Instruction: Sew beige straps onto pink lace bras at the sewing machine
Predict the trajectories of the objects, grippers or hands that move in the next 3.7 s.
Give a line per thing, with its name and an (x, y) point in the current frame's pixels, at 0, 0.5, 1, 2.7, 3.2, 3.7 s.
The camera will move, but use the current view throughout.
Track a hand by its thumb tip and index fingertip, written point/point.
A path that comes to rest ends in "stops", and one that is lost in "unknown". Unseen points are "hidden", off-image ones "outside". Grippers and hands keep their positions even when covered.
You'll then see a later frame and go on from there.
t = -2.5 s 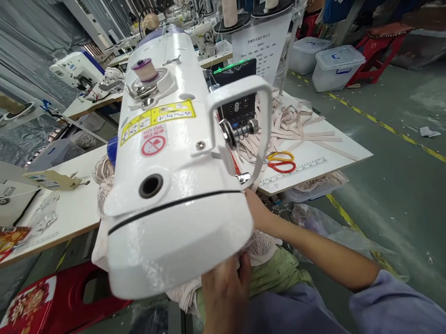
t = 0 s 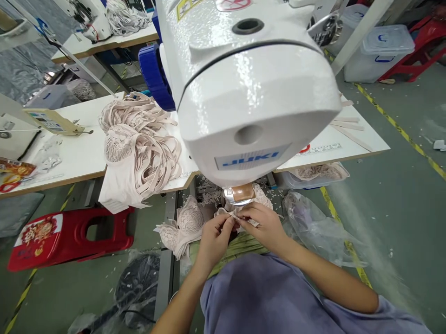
pink lace bra piece: (245, 210) (255, 208) (247, 214) (241, 217) (256, 211) (237, 225)
left hand: (234, 217)/(236, 229) (237, 213)/(233, 226) (236, 211)/(237, 222) (236, 216)/(238, 225) (252, 232)/(249, 214) (275, 305)/(246, 221)

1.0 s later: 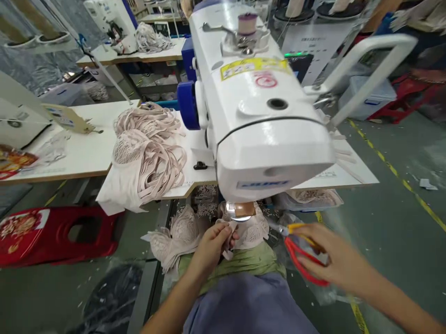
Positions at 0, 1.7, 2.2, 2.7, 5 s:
pink lace bra piece: (245, 230) (240, 233) (255, 228) (235, 240) (233, 225)
left hand: (235, 226)/(234, 237) (235, 231)/(236, 241) (248, 249)/(246, 230) (267, 331)/(242, 237) (235, 234)/(234, 206)

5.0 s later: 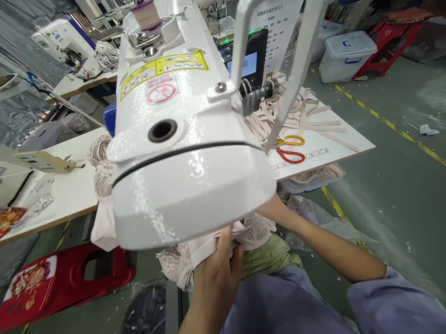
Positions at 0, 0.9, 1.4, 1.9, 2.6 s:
pink lace bra piece: (230, 237) (232, 234) (248, 227) (258, 223) hidden
pink lace bra piece: (174, 263) (174, 263) (186, 255) (197, 267) (295, 251)
left hand: (235, 244)/(227, 215) (245, 248)/(219, 221) (186, 254)/(184, 259) (207, 260)/(207, 278) (269, 238)/(261, 252)
right hand: (237, 187)/(235, 187) (240, 199)/(239, 198) unknown

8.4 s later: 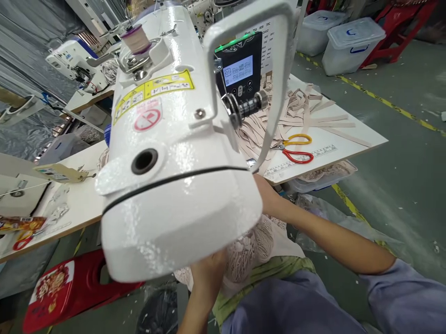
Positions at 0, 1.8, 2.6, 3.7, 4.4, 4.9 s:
pink lace bra piece: (251, 246) (261, 237) (260, 263) (260, 282) (259, 275) (260, 273)
beige strap: hidden (273, 200) (250, 264) (246, 266) (245, 263) (244, 252)
left hand: (217, 229)/(218, 229) (212, 232)/(213, 228) (249, 269)/(253, 260) (241, 272)/(248, 271) (239, 253)/(245, 257) (237, 253)/(245, 256)

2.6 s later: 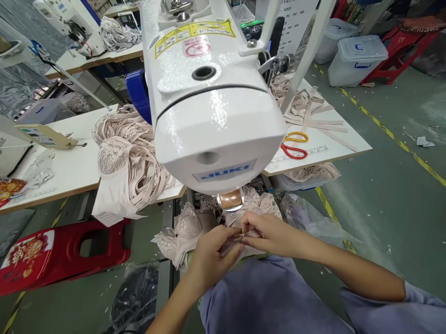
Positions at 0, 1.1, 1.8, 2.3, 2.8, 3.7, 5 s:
pink lace bra piece: (247, 237) (246, 251) (246, 246) (247, 243) (249, 241) (250, 238) (246, 222)
beige strap: (238, 238) (235, 238) (235, 235) (235, 226) (251, 223) (250, 218) (248, 200)
left hand: (238, 240)/(242, 234) (230, 243)/(236, 242) (230, 227)/(234, 231) (229, 226)/(235, 230) (237, 232)/(241, 231) (235, 220)/(235, 227) (224, 212)/(232, 203)
right hand: (243, 241)/(244, 234) (244, 252)/(242, 260) (239, 237)/(236, 245) (241, 226)/(238, 233) (246, 224)/(242, 231) (242, 216)/(239, 220) (246, 202)/(237, 191)

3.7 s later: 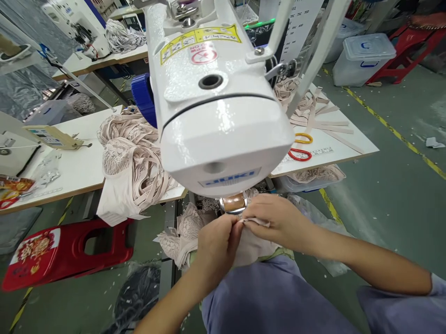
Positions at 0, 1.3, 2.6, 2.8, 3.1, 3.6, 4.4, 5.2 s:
pink lace bra piece: (252, 241) (249, 225) (254, 222) (252, 222) (249, 218) (213, 260) (236, 241) (245, 235)
beige strap: (252, 221) (251, 202) hidden hidden hidden (208, 224) (219, 216) (229, 224)
left hand: (237, 222)/(238, 229) (226, 214)/(235, 205) (224, 213)/(231, 199) (221, 214)/(226, 203) (224, 210)/(223, 212) (196, 238)/(201, 250) (218, 222)/(222, 227) (227, 214)/(228, 224)
right hand: (244, 218)/(242, 222) (248, 204)/(239, 193) (243, 190)/(229, 182) (240, 192)/(229, 183) (247, 195)/(242, 188) (209, 241)/(206, 240) (227, 226)/(222, 218) (231, 220)/(224, 220)

